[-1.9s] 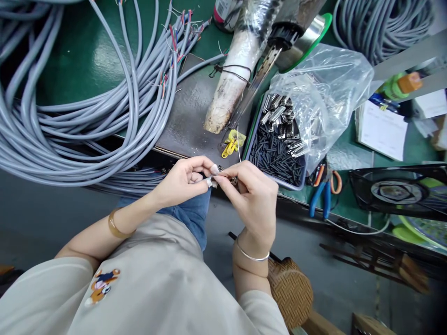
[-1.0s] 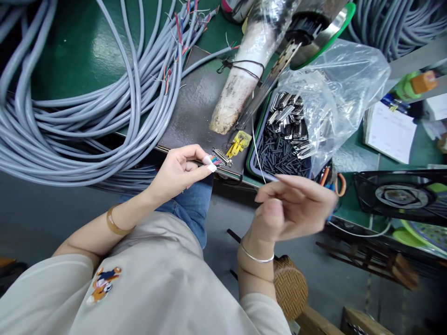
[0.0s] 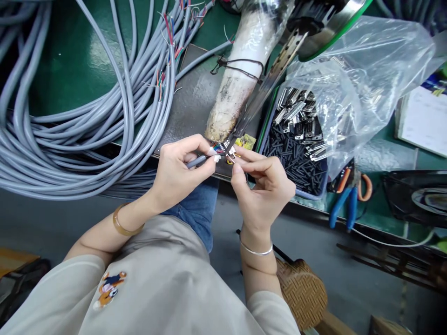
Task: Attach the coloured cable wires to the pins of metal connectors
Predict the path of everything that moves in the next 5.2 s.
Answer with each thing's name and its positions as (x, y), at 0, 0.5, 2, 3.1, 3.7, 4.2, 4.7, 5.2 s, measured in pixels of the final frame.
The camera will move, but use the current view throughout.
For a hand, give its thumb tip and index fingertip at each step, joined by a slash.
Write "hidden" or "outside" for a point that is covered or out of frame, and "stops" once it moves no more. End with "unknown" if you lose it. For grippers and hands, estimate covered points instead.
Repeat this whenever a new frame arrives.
grey cable with coloured wires: (198, 161) (200, 160) (200, 164) (117, 233) hidden hidden hidden hidden
metal multi-pin connector: (228, 151) (227, 151) (223, 155) (153, 229) hidden hidden hidden hidden
grey cable with coloured wires: hidden hidden hidden (158, 87) (193, 231) (198, 191) (197, 183) (237, 207)
thin silver solder wire: (243, 142) (242, 143) (241, 145) (303, 209) (304, 216) (239, 164) (241, 153) (290, 169)
left hand: (217, 158)/(211, 163) (215, 159)/(210, 163) (213, 165)/(211, 170) (168, 118)/(170, 109) (203, 252)/(206, 211) (218, 201)/(213, 192) (213, 189)/(206, 178) (243, 209)/(251, 207)
right hand: (233, 165)/(236, 170) (230, 165)/(231, 170) (222, 170)/(226, 178) (261, 308)/(229, 270) unknown

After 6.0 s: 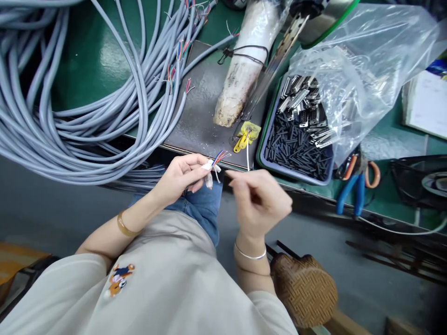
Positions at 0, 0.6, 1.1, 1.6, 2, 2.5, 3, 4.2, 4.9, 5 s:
grey cable with coloured wires: (203, 167) (207, 172) (210, 172) (210, 173) stops
thin silver solder wire: (248, 152) (250, 137) stops
left hand: (217, 167)/(214, 172) (225, 176)/(218, 175) (221, 171)/(218, 174) (223, 177)/(223, 175) (226, 177)/(226, 175) (224, 180)/(225, 177) (224, 181)/(224, 178) (225, 186)/(222, 180) (224, 178)/(216, 176) (225, 178)/(217, 176)
right hand: (229, 178)/(222, 173) (220, 170)/(222, 176) (224, 170)/(227, 175) (229, 169)/(228, 173) (230, 172)/(230, 176) (230, 171)/(228, 175) (226, 171)/(224, 171) stops

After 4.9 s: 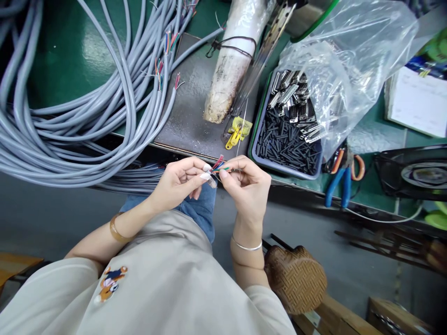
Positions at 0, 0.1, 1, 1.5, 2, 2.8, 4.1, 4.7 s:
thin silver solder wire: (242, 133) (241, 133) (242, 132) (243, 132) (243, 132) (239, 135) (248, 142) (239, 143)
left hand: (216, 176)/(209, 173) (217, 175)/(210, 173) (219, 178)/(210, 179) (217, 178)/(214, 177) (219, 182)/(216, 182) (223, 178)/(218, 173) (216, 165)/(206, 171) (212, 169)/(203, 173)
right hand: (218, 169)/(217, 172) (218, 170)/(217, 173) (216, 170)/(216, 171) (219, 168)/(218, 170) (217, 171)/(217, 171) (220, 170)/(219, 172) (250, 165)/(234, 173) (216, 175)/(214, 182)

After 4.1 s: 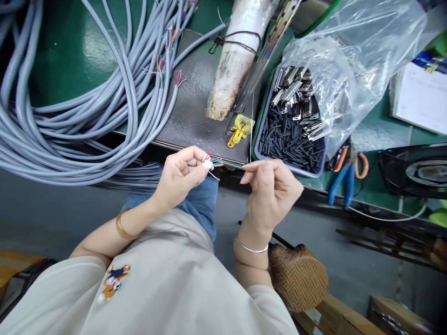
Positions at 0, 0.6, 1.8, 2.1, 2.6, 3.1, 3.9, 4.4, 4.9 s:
grey cable with coloured wires: (200, 166) (198, 170) (190, 176) (192, 176) (224, 217) (181, 169) (184, 169) (195, 166) (204, 162)
metal multi-pin connector: hidden hidden hidden hidden hidden hidden (308, 123) (348, 128) (253, 149)
thin silver solder wire: (251, 140) (242, 141) (237, 139) (244, 142) (269, 140) (265, 113) hidden hidden (266, 124)
left hand: (218, 163)/(208, 169) (214, 167)/(205, 171) (207, 178)/(193, 179) (211, 180)/(197, 182) (240, 226)/(247, 236) (198, 169)/(189, 171) (200, 170)/(196, 170) (210, 165)/(205, 170) (223, 163)/(214, 168)
right hand: (253, 163)/(237, 171) (218, 173)/(216, 181) (204, 180)/(200, 171) (234, 173)/(225, 176) (288, 162)/(281, 159) (317, 144)/(318, 144) (306, 129)/(311, 132) (335, 131)/(344, 136) (254, 164)/(252, 165)

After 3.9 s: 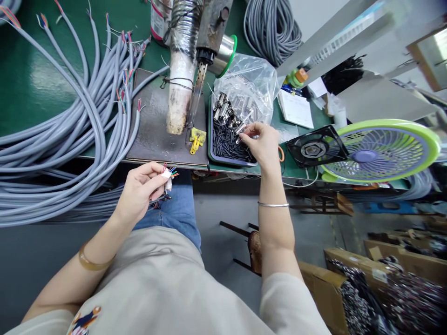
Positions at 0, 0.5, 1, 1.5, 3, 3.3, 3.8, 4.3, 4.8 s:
grey cable with coloured wires: (159, 177) (168, 173) (175, 169) (173, 159) (174, 154) stops
metal multi-pin connector: (241, 131) (260, 132) (208, 152) (191, 152) (191, 147) stops
thin silver solder wire: hidden hidden (212, 134) (200, 136) stops
left hand: (173, 175)/(169, 177) (180, 170)/(177, 175) (189, 166)/(183, 172) (187, 157)/(183, 160) (186, 153)/(181, 157) stops
right hand: (241, 135)/(244, 137) (255, 134)/(260, 137) (211, 164)/(210, 164) (197, 161)/(198, 165) (197, 157)/(198, 160) (196, 157)/(196, 158) (193, 158)/(195, 160) (196, 157)/(197, 157) (194, 155)/(196, 156)

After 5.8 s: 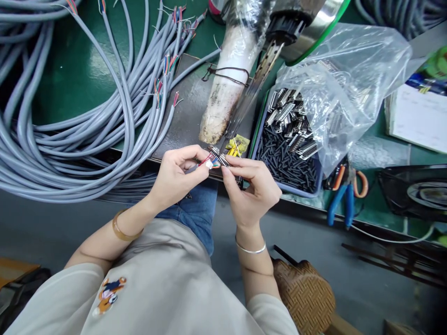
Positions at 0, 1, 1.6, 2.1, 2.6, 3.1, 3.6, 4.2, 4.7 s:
metal multi-pin connector: (219, 157) (221, 156) (221, 167) (218, 166) (215, 159) (216, 155) (220, 154) (218, 156) (216, 155)
thin silver solder wire: (237, 147) (237, 146) (257, 152) (240, 150) (239, 148) stops
left hand: (213, 168)/(210, 170) (217, 162)/(212, 167) (216, 173)/(207, 176) (214, 174)/(203, 175) (212, 168)/(202, 171) (213, 163)/(204, 165) (213, 158)/(205, 162) (215, 162)/(205, 165) (215, 162)/(203, 165)
right hand: (223, 168)/(225, 171) (225, 167)/(229, 173) (280, 193)/(312, 189) (224, 180)/(225, 182) (222, 176)/(222, 183) (222, 171)/(223, 176) (222, 166)/(225, 172) (222, 169)/(224, 173) (220, 168)/(220, 172)

